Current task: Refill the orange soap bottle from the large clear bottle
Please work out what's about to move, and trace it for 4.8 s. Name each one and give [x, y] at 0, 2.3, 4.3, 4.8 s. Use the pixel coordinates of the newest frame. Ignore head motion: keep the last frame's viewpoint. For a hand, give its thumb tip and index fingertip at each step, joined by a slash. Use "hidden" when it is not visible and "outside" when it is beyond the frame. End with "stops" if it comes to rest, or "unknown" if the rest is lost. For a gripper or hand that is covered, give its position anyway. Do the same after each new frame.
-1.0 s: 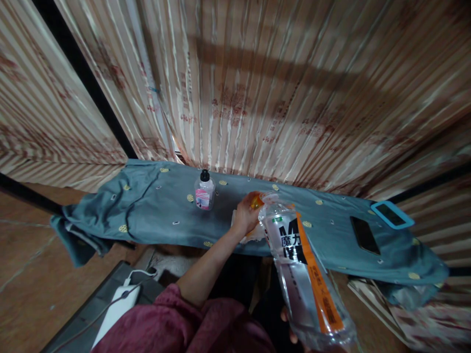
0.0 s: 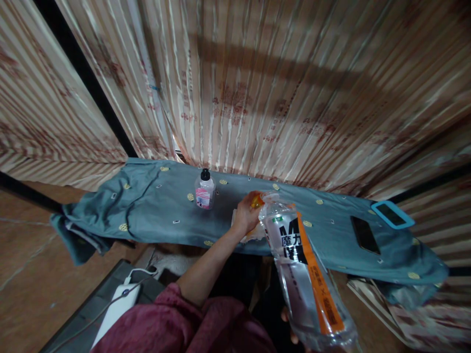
right hand: [346, 349]/[310, 296] [345, 345]/[306, 296] [346, 340]/[304, 297] [341, 336]/[311, 290]

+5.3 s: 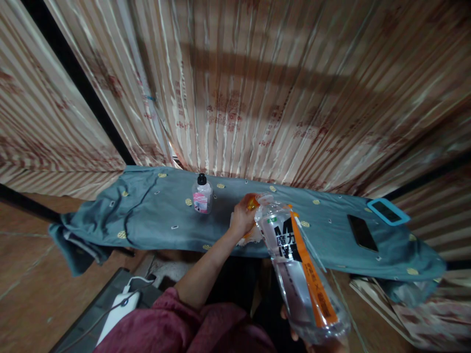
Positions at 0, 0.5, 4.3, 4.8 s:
right hand: [338, 330]/[306, 290] [330, 309]/[300, 293] unknown

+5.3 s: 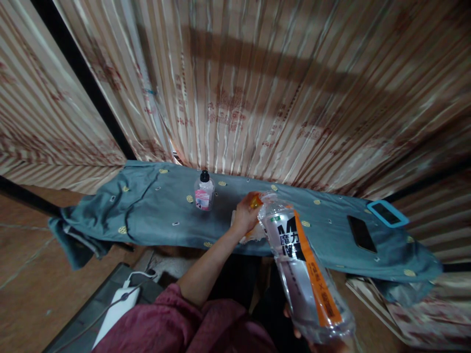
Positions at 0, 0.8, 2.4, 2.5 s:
right hand: [341, 321]/[310, 289] [338, 318]/[304, 292] [333, 331]/[307, 283] [334, 334]/[307, 282]

